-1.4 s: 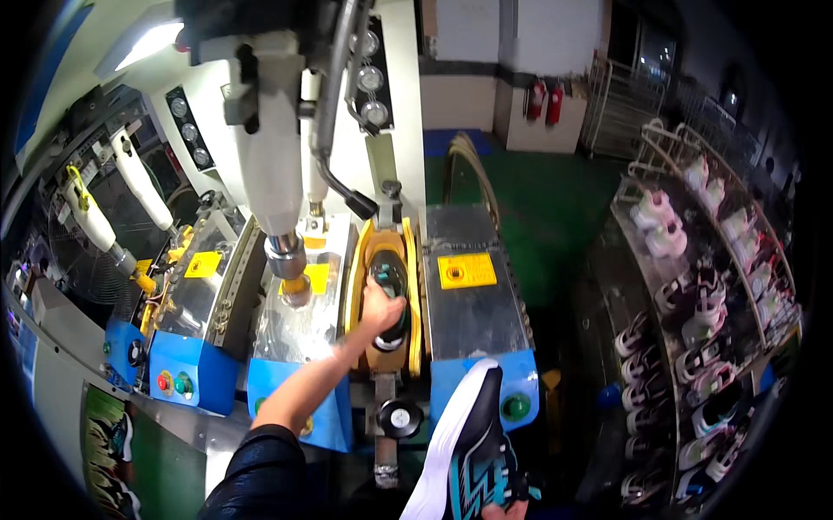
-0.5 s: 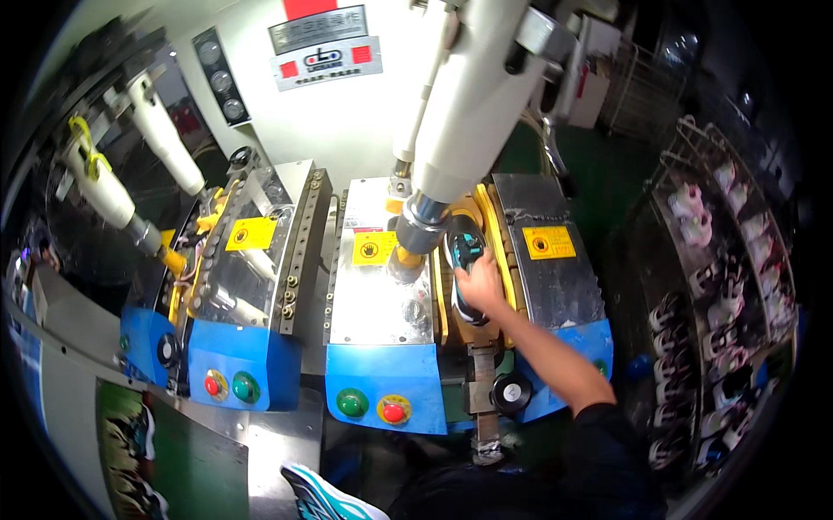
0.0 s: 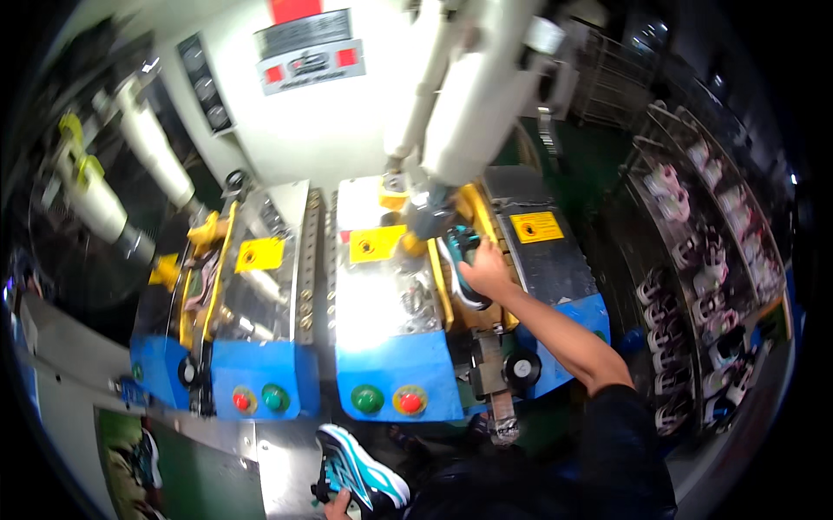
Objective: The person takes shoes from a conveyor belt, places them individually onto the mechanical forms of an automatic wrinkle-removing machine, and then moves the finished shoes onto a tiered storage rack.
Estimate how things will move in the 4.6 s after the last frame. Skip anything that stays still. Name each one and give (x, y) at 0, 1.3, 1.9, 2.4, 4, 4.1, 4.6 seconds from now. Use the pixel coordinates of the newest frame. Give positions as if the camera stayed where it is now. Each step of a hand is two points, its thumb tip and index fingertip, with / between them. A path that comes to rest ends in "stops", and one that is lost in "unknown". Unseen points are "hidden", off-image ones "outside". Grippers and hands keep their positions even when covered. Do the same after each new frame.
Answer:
black and teal sneaker: (361, 474) (269, 508) stops
black and teal sneaker: (146, 458) (146, 458) (150, 461) outside (250, 276) (257, 267) (205, 270)
black and pink sneaker: (202, 286) (202, 286) (202, 286) (202, 286) (144, 395) (158, 440) (276, 480)
left hand: (341, 494)/(340, 489) (271, 507)/(250, 501) outside outside (146, 436)/(145, 424) (168, 469)/(165, 463) (279, 506)/(260, 496)
right hand: (460, 262)/(482, 239) outside/(250, 506) (157, 456)/(139, 447) unknown

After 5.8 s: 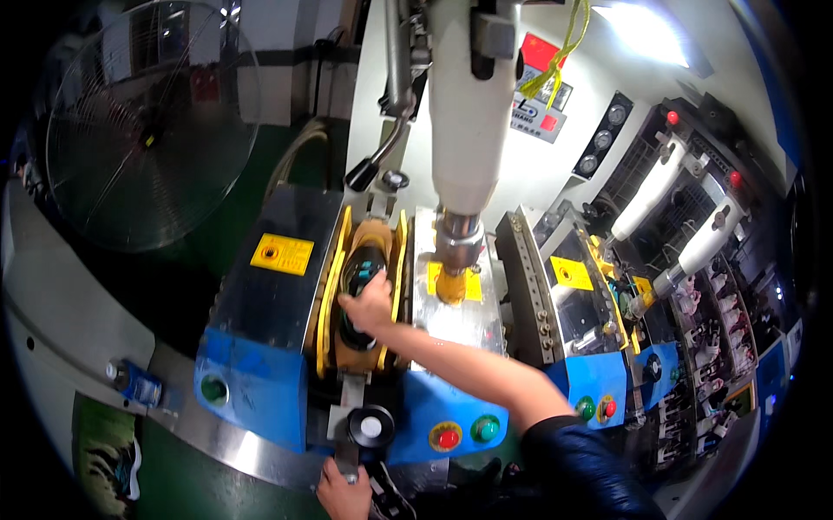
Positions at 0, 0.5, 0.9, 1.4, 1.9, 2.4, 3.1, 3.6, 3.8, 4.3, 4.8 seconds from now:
black and pink sneaker: (385, 494) (372, 489) (320, 477) (367, 499) (471, 511) (681, 436) (709, 417) (721, 397) (717, 401) (702, 402) (708, 413)
left hand: (363, 471)/(330, 461) (361, 470)/(327, 461) (347, 478)/(317, 466) (404, 499)/(341, 493) outside (627, 462)/(620, 439) (660, 400)/(653, 407) (702, 410)/(697, 397) (701, 389)/(692, 390) (670, 407)/(670, 408) (664, 409)/(662, 410)
right hand: (343, 299)/(385, 269) (336, 290)/(372, 255) (316, 462)/(288, 428) (448, 473)/(450, 426) (496, 502)/(482, 473) (586, 460)/(558, 477) (628, 436)/(612, 435) (674, 409)/(661, 402) (687, 404)/(687, 401) (711, 405)/(725, 401) (715, 418)/(717, 424)

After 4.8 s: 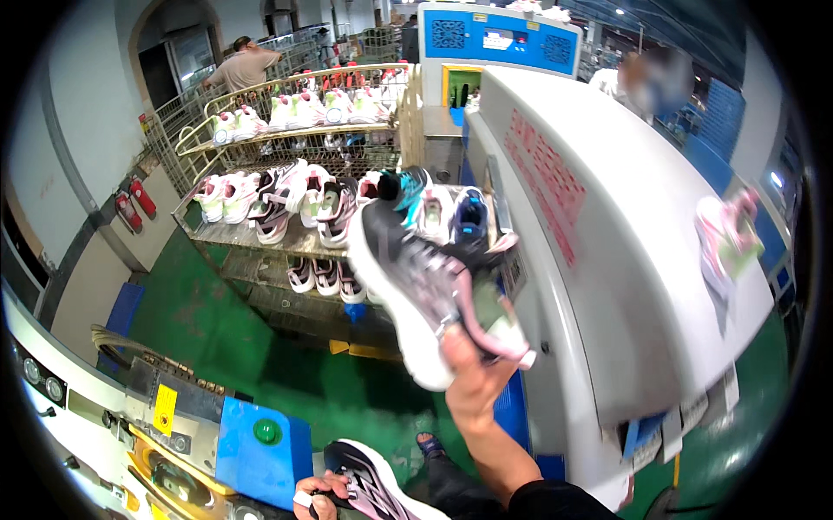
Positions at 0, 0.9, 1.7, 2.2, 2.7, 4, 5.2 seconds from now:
black and pink sneaker: (375, 486) outside (656, 483) outside outside (418, 441) (424, 417)
black and pink sneaker: (429, 292) (702, 470) (734, 442) (593, 483) (405, 420) (458, 184) (458, 184)
black and pink sneaker: (455, 291) (455, 291) (455, 291) (455, 291) (455, 291) (455, 291) (443, 277)
left hand: (325, 495)/(330, 486) outside (655, 469)/(641, 473) outside outside (371, 450)/(375, 457) (403, 433)/(411, 436)
right hand: (453, 333)/(483, 300) (690, 501)/(716, 450) unknown

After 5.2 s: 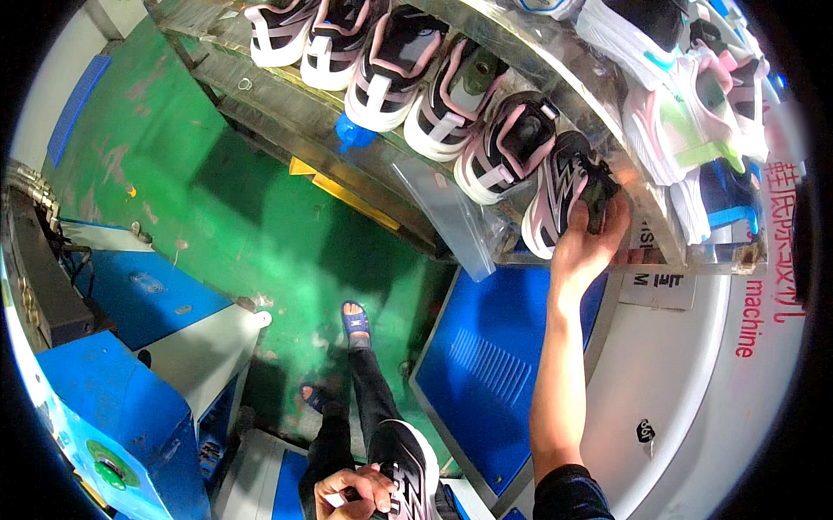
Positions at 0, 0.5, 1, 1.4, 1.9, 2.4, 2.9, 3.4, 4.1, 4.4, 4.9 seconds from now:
black and pink sneaker: (404, 474) (399, 466) (392, 473) (389, 479) (390, 481) (381, 476) (385, 504) (331, 505) outside outside hidden
black and pink sneaker: (505, 146) (505, 146) (510, 146) (503, 273) (517, 162) (504, 166) stops
left hand: (362, 509)/(370, 500) (369, 501)/(374, 488) (359, 511)/(361, 505) (348, 513)/(346, 509) outside/(364, 504) (360, 517)/(364, 504) outside outside outside outside unknown
right hand: (585, 206)/(616, 190) (585, 205)/(613, 192) (492, 161)/(519, 156) (484, 324)/(521, 310) (499, 196)/(540, 175) (417, 304)/(427, 287) outside unknown

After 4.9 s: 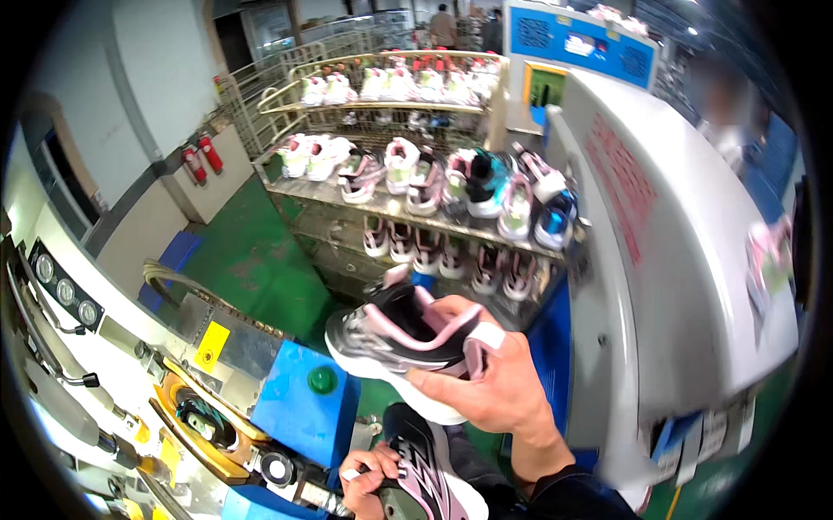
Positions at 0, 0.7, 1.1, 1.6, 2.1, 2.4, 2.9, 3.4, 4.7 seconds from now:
black and pink sneaker: (423, 468) outside (688, 485) (693, 436) hidden hidden hidden hidden hidden
black and pink sneaker: (406, 344) (618, 511) (723, 438) (744, 407) hidden hidden hidden hidden hidden
left hand: (376, 477)/(380, 473) outside (670, 486)/(675, 476) (674, 476)/(672, 461) outside unknown
right hand: (422, 377)/(437, 318) outside/(663, 478) (711, 460)/(732, 443) (691, 505)/(700, 490) unknown

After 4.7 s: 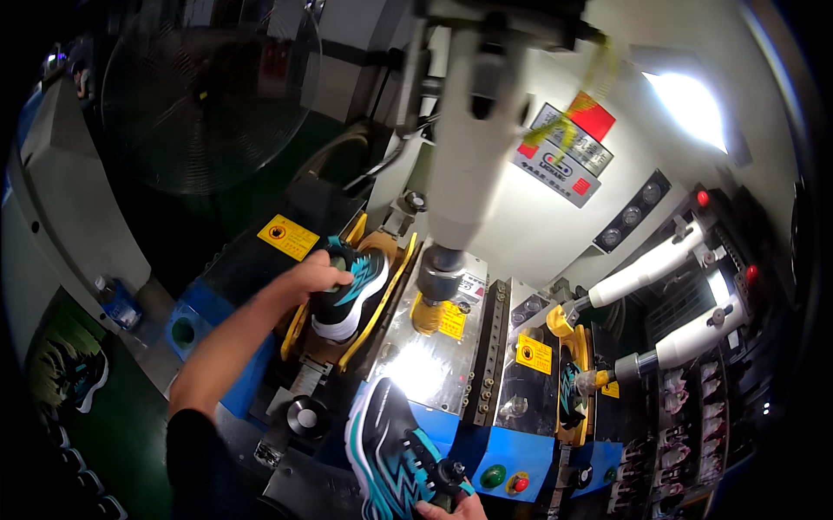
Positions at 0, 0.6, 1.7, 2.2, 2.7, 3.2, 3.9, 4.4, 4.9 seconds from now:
black and teal sneaker: (348, 290) (176, 441) (248, 484) outside outside outside hidden hidden hidden
black and teal sneaker: (404, 455) (346, 293) (352, 298) (352, 298) hidden hidden hidden hidden hidden
left hand: (351, 277)/(342, 268) (177, 485)/(177, 473) outside/(239, 510) outside outside outside unknown
right hand: (411, 507)/(428, 469) (348, 279)/(361, 284) (400, 484)/(395, 449) outside outside unknown

